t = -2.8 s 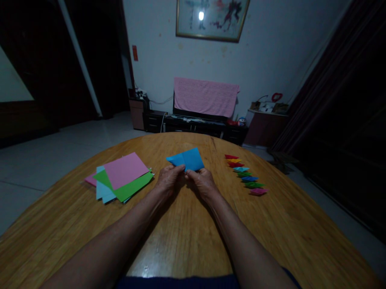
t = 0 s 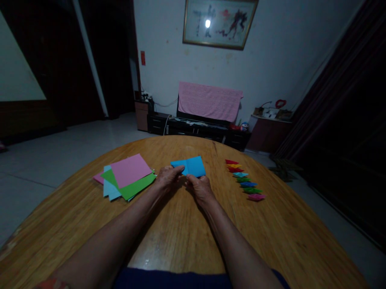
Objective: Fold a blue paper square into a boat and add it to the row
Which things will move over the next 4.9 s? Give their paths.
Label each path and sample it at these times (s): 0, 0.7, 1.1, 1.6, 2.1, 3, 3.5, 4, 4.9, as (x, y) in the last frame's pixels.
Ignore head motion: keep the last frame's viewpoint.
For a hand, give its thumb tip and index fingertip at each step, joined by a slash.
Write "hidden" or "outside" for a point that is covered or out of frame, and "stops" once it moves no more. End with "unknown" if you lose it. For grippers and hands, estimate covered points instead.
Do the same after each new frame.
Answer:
blue folded paper: (191, 167) (192, 167) (198, 166) (194, 165) (195, 166) (187, 171) (191, 187) (194, 181) (186, 176)
left hand: (184, 166)/(179, 174) (182, 164)/(178, 166) (171, 156)/(169, 157) (190, 169)/(186, 175) (174, 159)/(172, 164) (182, 165)/(179, 166) (190, 176)/(188, 175) (187, 180)/(182, 184) (179, 177)/(175, 180)
right hand: (187, 176)/(189, 180) (186, 177)/(190, 179) (194, 173)/(197, 177) (190, 173)/(194, 178) (192, 174)/(195, 179) (195, 176)/(195, 173) (191, 178)/(189, 174) (194, 174)/(195, 171) (199, 185)/(188, 174)

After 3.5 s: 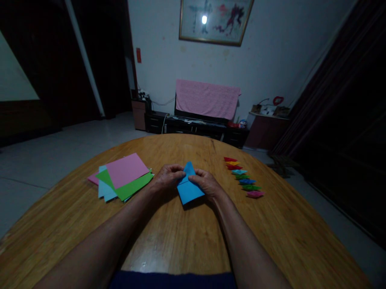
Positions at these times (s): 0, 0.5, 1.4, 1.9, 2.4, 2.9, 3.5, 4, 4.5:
blue folded paper: (189, 185) (192, 180) (184, 175) (181, 171) (181, 168) (183, 167) (187, 165) stops
left hand: (188, 175)/(186, 174) (185, 178)/(180, 182) (177, 176)/(173, 179) (175, 175)/(172, 177) (177, 175)/(175, 177) (179, 174)/(175, 176) (181, 173)/(178, 176) stops
right hand: (189, 176)/(187, 172) (192, 172)/(193, 169) (197, 183)/(186, 173) (188, 183)/(180, 178) (183, 180)/(180, 181) (185, 177)/(181, 177) (191, 172)/(191, 174) stops

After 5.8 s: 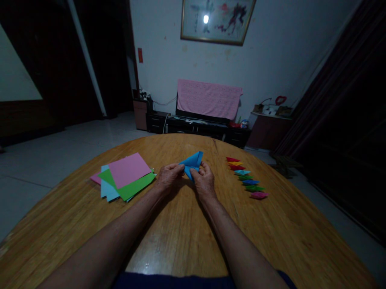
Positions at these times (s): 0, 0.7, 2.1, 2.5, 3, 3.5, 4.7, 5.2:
blue folded paper: (192, 163) (191, 179) (190, 189) (190, 190) (191, 195) (191, 194) (192, 188) (193, 188)
left hand: (185, 166)/(183, 173) (189, 173)/(182, 178) (193, 178)/(191, 179) (193, 177)/(189, 180) (191, 180)/(184, 184) (191, 181)/(187, 182) (194, 182)/(186, 186) (194, 183)/(185, 186)
right hand: (191, 168)/(197, 162) (198, 171)/(196, 164) (195, 183)/(197, 185) (194, 185)/(197, 188) (193, 189)/(196, 192) (193, 191)/(195, 191) (192, 178)/(193, 182) (193, 176)/(195, 182)

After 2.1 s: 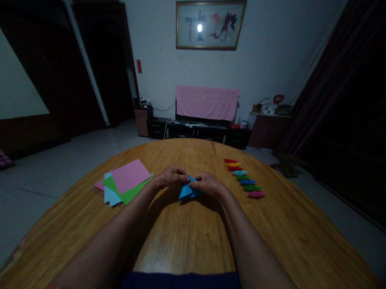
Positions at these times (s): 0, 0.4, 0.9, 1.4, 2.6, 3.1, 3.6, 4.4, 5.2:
left hand: (190, 180)/(188, 181) (190, 179)/(187, 183) (189, 183)/(182, 187) (189, 184)/(185, 185) (192, 185)/(184, 189) (192, 185)/(184, 189) (192, 185)/(185, 188) (190, 180)/(182, 185) (189, 181)/(185, 185)
right hand: (192, 185)/(195, 187) (191, 187)/(195, 190) (191, 191)/(194, 194) (191, 193)/(193, 193) (190, 181)/(192, 185) (191, 179)/(194, 184) (192, 178)/(194, 183) (191, 177)/(191, 180) (191, 177)/(190, 181)

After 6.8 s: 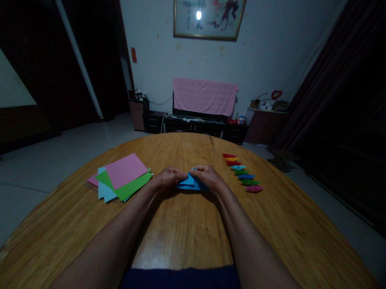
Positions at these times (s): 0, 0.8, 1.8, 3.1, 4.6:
left hand: (189, 176)/(180, 182) (184, 181)/(178, 186) (185, 182)/(187, 178) (184, 188)/(189, 183) (186, 185)/(188, 185)
right hand: (191, 172)/(195, 177) (194, 171)/(197, 176) (191, 174)/(191, 176) (197, 187)/(190, 183) (202, 181)/(198, 182)

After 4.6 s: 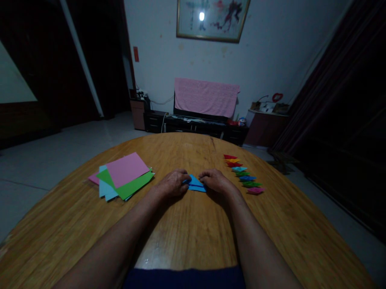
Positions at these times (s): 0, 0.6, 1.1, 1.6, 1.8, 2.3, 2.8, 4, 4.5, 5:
blue folded paper: (194, 184) (193, 183) (190, 182) (183, 175) (180, 176) (179, 177) (179, 177) (178, 176) (178, 177) (177, 173)
left hand: (187, 185)/(189, 186) (181, 183)/(190, 175) (184, 176)/(189, 172) (183, 170)/(178, 173) (178, 170)/(176, 173) (178, 171)/(178, 174) (178, 171)/(178, 174) (178, 170)/(178, 174) (179, 171)/(177, 174) (177, 169)/(177, 170)
right hand: (203, 181)/(199, 182) (200, 183)/(195, 177) (198, 182)/(193, 178) (194, 175)/(192, 170) (193, 182)/(189, 173) (192, 185)/(186, 176) (193, 184)/(187, 177) (192, 178)/(190, 177) (192, 180)/(189, 179) (188, 175)/(184, 174)

